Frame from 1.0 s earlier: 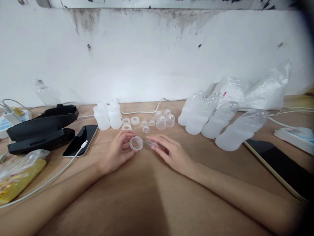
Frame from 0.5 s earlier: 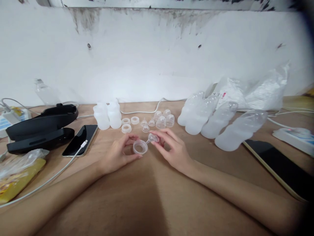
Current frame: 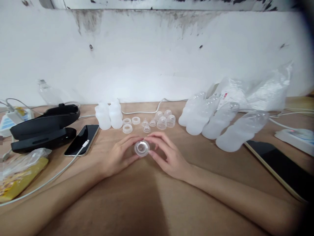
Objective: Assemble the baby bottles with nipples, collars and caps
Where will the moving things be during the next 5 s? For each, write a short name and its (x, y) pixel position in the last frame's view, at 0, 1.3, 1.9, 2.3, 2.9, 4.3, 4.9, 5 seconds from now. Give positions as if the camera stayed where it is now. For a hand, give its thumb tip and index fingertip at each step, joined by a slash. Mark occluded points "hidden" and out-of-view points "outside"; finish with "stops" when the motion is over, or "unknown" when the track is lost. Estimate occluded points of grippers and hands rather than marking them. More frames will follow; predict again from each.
translucent screw collar: (142, 148) (145, 157) (146, 151) (149, 155) (148, 156) (146, 150) (150, 146) (154, 142)
clear silicone nipple: (143, 147) (144, 152) (146, 144) (148, 152) (147, 153) (152, 147) (155, 143) (157, 140)
frosted baby bottle: (116, 117) (116, 117) (116, 117) (116, 117) (116, 117) (116, 117) (115, 116) (119, 127)
left hand: (142, 155)/(145, 140) (139, 157)/(139, 158) (142, 155)/(142, 151) (145, 156)/(145, 155) (144, 156)/(144, 157) (141, 152)/(141, 134) (121, 118)/(113, 105) (124, 128)/(116, 113)
right hand: (150, 152)/(142, 141) (152, 158)/(145, 156) (149, 153)/(150, 150) (151, 155)/(148, 154) (152, 154)/(147, 154) (150, 147)/(146, 143) (154, 141)/(151, 140) (160, 137)/(155, 136)

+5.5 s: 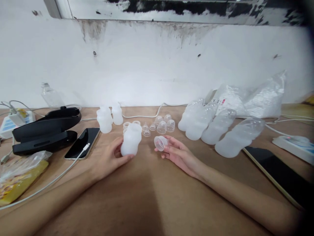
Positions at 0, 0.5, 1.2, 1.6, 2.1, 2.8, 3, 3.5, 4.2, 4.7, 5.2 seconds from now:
translucent screw collar: (160, 143) (159, 143) (158, 152) (160, 151) (162, 150) (161, 150) (162, 150) (161, 150) (160, 151) stops
clear silicone nipple: (163, 142) (162, 142) (166, 152) (167, 151) (170, 150) (169, 150) (169, 149) (169, 149) (168, 151) stops
frosted baby bottle: (132, 140) (135, 142) (137, 155) (140, 156) (142, 152) (142, 152) (142, 151) (142, 151) (142, 153) (142, 154) (143, 157)
left hand: (134, 154)/(134, 141) (132, 150)/(132, 142) (131, 154)/(135, 146) (133, 165)/(137, 151) (134, 164)/(134, 138) (132, 158)/(134, 144) (133, 161)/(133, 142) (133, 161)/(132, 140) (133, 161)/(134, 145) (133, 165)/(136, 144) (135, 168)/(137, 149)
right hand: (164, 146)/(161, 138) (164, 145)/(159, 136) (159, 161)/(155, 145) (159, 159)/(155, 144) (161, 156)/(155, 143) (160, 156)/(155, 143) (160, 156)/(156, 142) (159, 157)/(156, 142) (159, 160)/(154, 143) (160, 156)/(154, 144) (160, 156)/(154, 146)

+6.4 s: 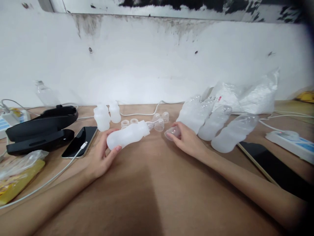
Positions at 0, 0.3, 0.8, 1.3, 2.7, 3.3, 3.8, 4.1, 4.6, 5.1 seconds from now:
translucent screw collar: (145, 128) (143, 128) (149, 137) (155, 146) (221, 116) stops
clear silicone nipple: (152, 125) (150, 125) (156, 136) (162, 146) hidden hidden hidden hidden hidden hidden
frosted baby bottle: (126, 136) (124, 135) (129, 142) (135, 149) (208, 131) stops
clear dome cap: (172, 132) (165, 132) (163, 136) (164, 146) (226, 111) stops
translucent screw collar: (126, 130) (126, 130) (126, 130) (126, 130) (126, 130) (126, 130) (126, 130) (126, 130) (131, 147) (137, 146)
clear silicone nipple: (145, 130) (145, 130) (145, 130) (145, 130) (145, 130) (145, 130) (145, 130) (145, 130) (144, 129) (153, 143)
left hand: (119, 144)/(118, 132) (115, 139)/(119, 134) (122, 146)/(123, 137) (130, 158)/(131, 144) (134, 163)/(138, 143) (133, 184)/(144, 155) (134, 184)/(144, 156) (130, 152)/(136, 139) (132, 152)/(136, 139) (137, 151)/(136, 140)
right hand: (169, 132)/(170, 126) (172, 126)/(168, 129) (163, 142)/(164, 130) (160, 156)/(156, 139) (211, 118)/(223, 108) (152, 182)/(144, 157) unknown

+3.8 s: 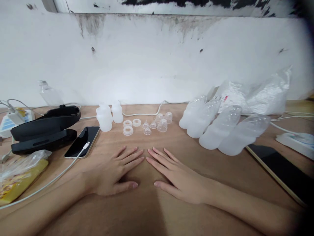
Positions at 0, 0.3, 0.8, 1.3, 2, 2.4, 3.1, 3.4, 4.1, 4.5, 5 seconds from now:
translucent screw collar: (128, 131) (128, 131) (133, 148) (140, 147) (142, 148) (143, 151) (147, 159) (145, 155) (146, 157) (146, 151) (145, 153)
clear silicone nipple: (147, 130) (147, 130) (147, 130) (157, 145) (144, 147) (144, 150) (147, 156) (145, 152) stops
left hand: (137, 187)/(147, 158) (133, 153)/(139, 140) (134, 153)/(138, 140) (139, 152)/(138, 141) (141, 156)/(137, 145) (142, 158)/(141, 149) (145, 157)/(144, 159) (142, 156)/(144, 154) (143, 161)/(142, 158) (146, 150)/(145, 151) (145, 148)/(143, 154)

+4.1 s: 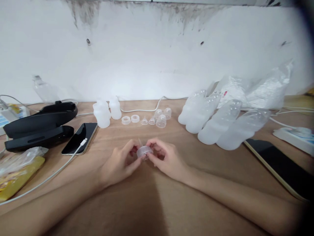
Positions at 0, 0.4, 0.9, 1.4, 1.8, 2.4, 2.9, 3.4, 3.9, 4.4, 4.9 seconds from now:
left hand: (141, 156)/(140, 153) (145, 145)/(143, 146) (143, 143)/(141, 149) (143, 144)/(142, 152) (141, 152)/(138, 151) (134, 157)/(133, 154) (136, 153)/(136, 153) (140, 147)/(139, 153) (142, 146)/(141, 151) (142, 147)/(141, 153) (140, 154)/(137, 151)
right hand: (148, 154)/(146, 150) (144, 143)/(142, 142) (143, 143)/(141, 143) (141, 144)/(140, 145) (142, 152)/(142, 146) (146, 156)/(142, 153) (147, 154)/(142, 152) (144, 147)/(145, 148) (143, 145)/(146, 148) (144, 147)/(145, 148) (142, 155)/(144, 147)

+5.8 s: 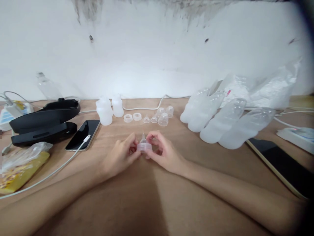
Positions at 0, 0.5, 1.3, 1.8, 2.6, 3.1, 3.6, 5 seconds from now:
translucent screw collar: (144, 147) (156, 147) (165, 136) (164, 135) (160, 146) (161, 148) (164, 144) (164, 142)
clear silicone nipple: (144, 140) (161, 142) (168, 135) (167, 134) (169, 146) (169, 148) (172, 145) (171, 143)
frosted baby bottle: (104, 112) (104, 111) (137, 137) (136, 133) (139, 149) (140, 148) (144, 143) (143, 143)
left hand: (140, 150)/(136, 150) (118, 119)/(105, 104) (139, 144)/(139, 129) (135, 144)/(134, 129) (141, 148)/(142, 142) (142, 154)/(146, 142) (134, 140)/(137, 130) (133, 152)/(136, 140)
right hand: (146, 152)/(147, 143) (159, 149)/(156, 136) (170, 134)/(165, 133) (169, 135)/(164, 131) (162, 155)/(158, 138) (160, 155)/(157, 140) (162, 148)/(159, 136) (169, 137)/(160, 132)

